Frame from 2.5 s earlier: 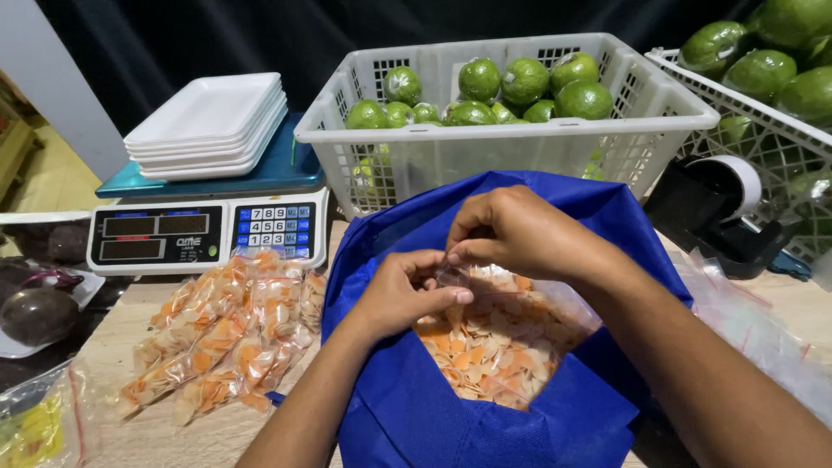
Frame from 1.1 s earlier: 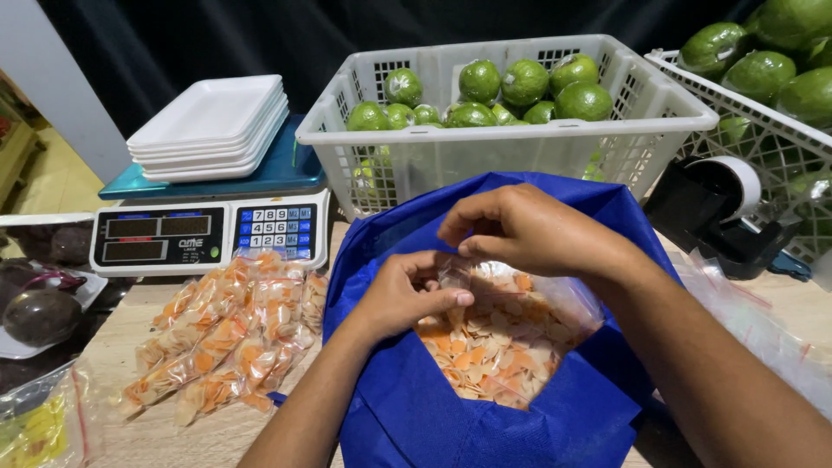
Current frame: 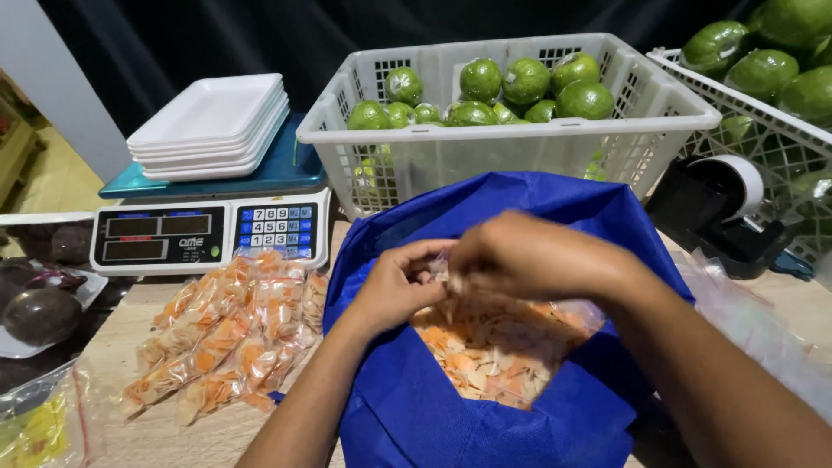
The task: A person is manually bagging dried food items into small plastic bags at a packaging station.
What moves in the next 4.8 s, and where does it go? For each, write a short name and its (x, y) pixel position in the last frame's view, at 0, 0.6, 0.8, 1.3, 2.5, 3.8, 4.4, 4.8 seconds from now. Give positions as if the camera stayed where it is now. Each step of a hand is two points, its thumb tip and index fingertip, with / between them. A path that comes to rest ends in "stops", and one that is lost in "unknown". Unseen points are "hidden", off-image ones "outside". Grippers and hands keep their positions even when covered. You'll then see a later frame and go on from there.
small clear zip bag of dried chips: (442, 283) (450, 286) (450, 286) (450, 287) (452, 289) (447, 290) (404, 259) (379, 265)
left hand: (450, 289)/(453, 243) (465, 297)/(465, 252) (469, 299)/(468, 254) (468, 298)/(467, 259) (468, 303)/(468, 258) (459, 299)/(465, 257) (391, 223)/(404, 205) (395, 231)/(395, 190)
right hand: (465, 287)/(456, 289) (456, 241)/(454, 243) (455, 244)/(453, 244) (458, 251)/(454, 253) (459, 251)/(447, 250) (457, 272)/(463, 277) (466, 309)/(474, 306) (471, 303)/(469, 305)

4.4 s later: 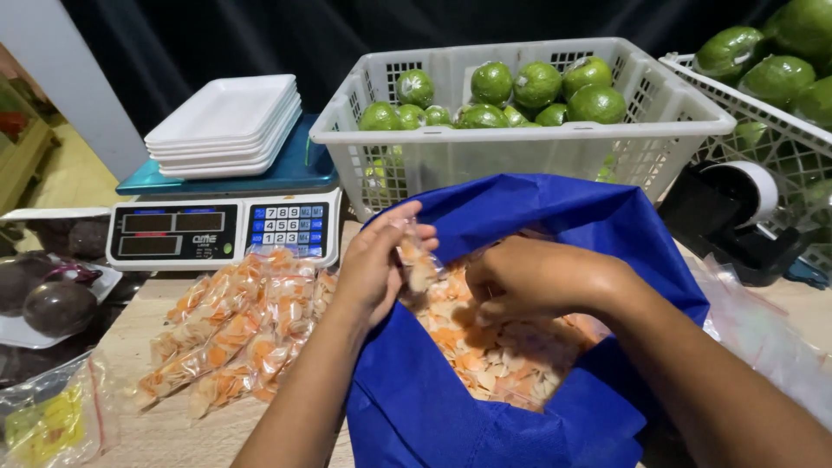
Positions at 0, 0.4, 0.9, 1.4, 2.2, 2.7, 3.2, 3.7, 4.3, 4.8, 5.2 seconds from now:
small clear zip bag of dried chips: (416, 260) (390, 266) (255, 277) (266, 301) (280, 301) (289, 301) stops
small clear zip bag for dried chips: hidden hidden hidden hidden hidden hidden hidden (463, 266) (484, 262) (463, 258) (457, 265)
left hand: (403, 225)/(416, 206) (407, 232)/(407, 192) (282, 227)/(289, 197) (282, 252)/(288, 240) (328, 203)/(328, 190) (437, 300)/(445, 247) (397, 264)/(405, 239) (423, 304)/(401, 266) (449, 264)/(457, 238) (440, 258)/(446, 245) (456, 259)/(453, 250)
right hand: (477, 311)/(484, 308) (481, 305)/(479, 307) (485, 305)/(487, 306) (488, 299)/(491, 307) (515, 275)/(520, 284) (500, 260)/(510, 240) (494, 324)/(484, 310) (475, 295)/(483, 274) (501, 270)/(485, 263) (506, 281)/(492, 259) (470, 250)/(465, 254)

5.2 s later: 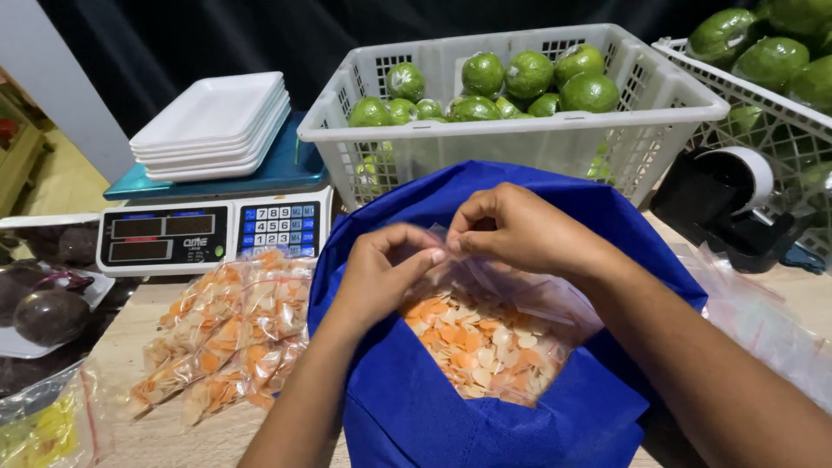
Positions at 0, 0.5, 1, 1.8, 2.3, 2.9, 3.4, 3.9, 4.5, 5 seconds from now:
small clear zip bag for dried chips: (446, 260) (437, 257) (444, 257) (436, 249) (412, 235) (419, 245) (417, 245) (424, 252) (438, 266) (442, 269)
left hand: (444, 254)/(441, 245) (443, 244)/(436, 244) (441, 253)/(437, 257) (452, 264)/(430, 206) (435, 242)/(403, 198) (435, 255)/(417, 215) (432, 255)/(415, 215) (439, 263)/(423, 221) (461, 277)/(444, 239) (466, 282)/(448, 243)
right hand: (458, 245)/(454, 249) (448, 246)/(459, 246) (449, 233)/(458, 239) (444, 237)/(451, 247) (460, 315)/(440, 293) (454, 295)/(459, 285) (457, 371)/(451, 354) (466, 263)/(454, 267) (457, 237)/(452, 234) (464, 230)/(455, 233)

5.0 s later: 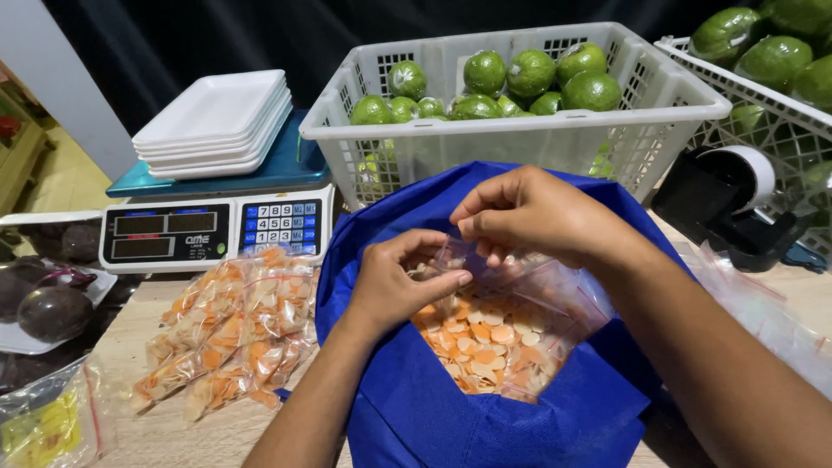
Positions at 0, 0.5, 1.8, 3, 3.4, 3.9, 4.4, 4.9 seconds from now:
left hand: (468, 280)/(450, 241) (470, 282)/(454, 245) (467, 275)/(451, 245) (453, 278)/(449, 240) (441, 268)/(435, 231) (449, 273)/(441, 230) (457, 281)/(452, 240) (462, 285)/(459, 248)
right hand: (465, 228)/(457, 230) (468, 240)/(461, 240) (454, 233)/(438, 231) unknown

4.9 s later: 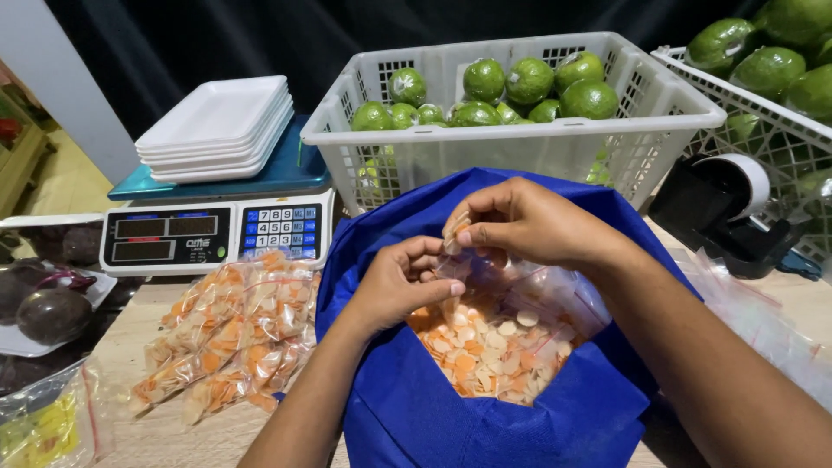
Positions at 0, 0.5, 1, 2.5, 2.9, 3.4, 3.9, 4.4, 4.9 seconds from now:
small clear zip bag for dried chips: (449, 277) (450, 278) (450, 280) (446, 273) (450, 278) (449, 279) (449, 281) (447, 278) (430, 277)
left hand: (462, 289)/(459, 251) (464, 291)/(462, 253) (462, 293)/(461, 252) (456, 277)/(453, 237) (465, 285)/(462, 243) (462, 285)/(460, 246) (464, 288)/(460, 248) (460, 281)/(458, 245) (448, 265)/(452, 240)
right hand: (455, 241)/(447, 240) (463, 253)/(444, 251) (468, 252)/(451, 251) (474, 245)/(475, 245) (462, 247)/(454, 244) (467, 245)/(447, 234) (462, 251)/(442, 245) (463, 234)/(450, 234) (448, 253)/(441, 245)

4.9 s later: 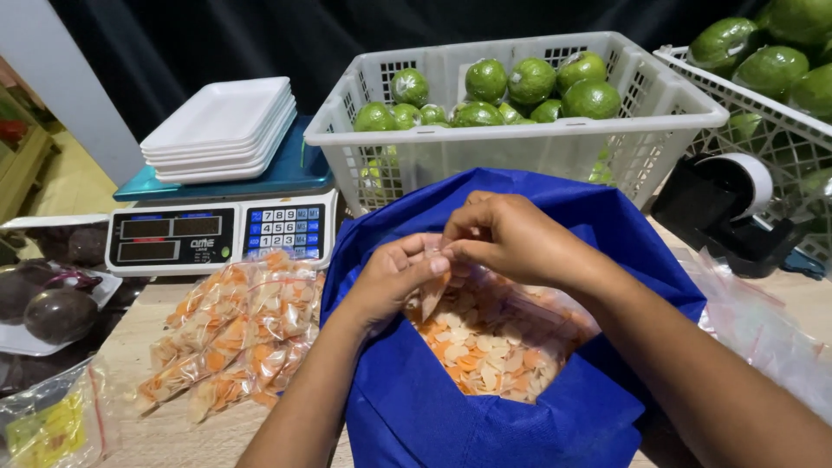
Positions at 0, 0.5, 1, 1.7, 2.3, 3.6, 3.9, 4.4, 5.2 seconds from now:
small clear zip bag for dried chips: (433, 277) (416, 263) (426, 272) (444, 280) (444, 282) (454, 271) (443, 261) (450, 242) (451, 254)
left hand: (450, 264)/(454, 240) (442, 254)/(430, 223) (450, 268)/(440, 232) (463, 289)/(459, 248) (464, 292)/(460, 252) (465, 299)/(462, 256) (460, 284)/(449, 259) (458, 287)/(449, 275) (440, 241)/(421, 203)
right hand: (450, 253)/(444, 245) (443, 336)/(429, 308) (465, 279)/(467, 283) (456, 252)/(451, 243) (458, 256)/(453, 250) (471, 245)/(462, 245) (459, 236)/(456, 242) (469, 227)/(463, 228) (467, 229)/(464, 238)

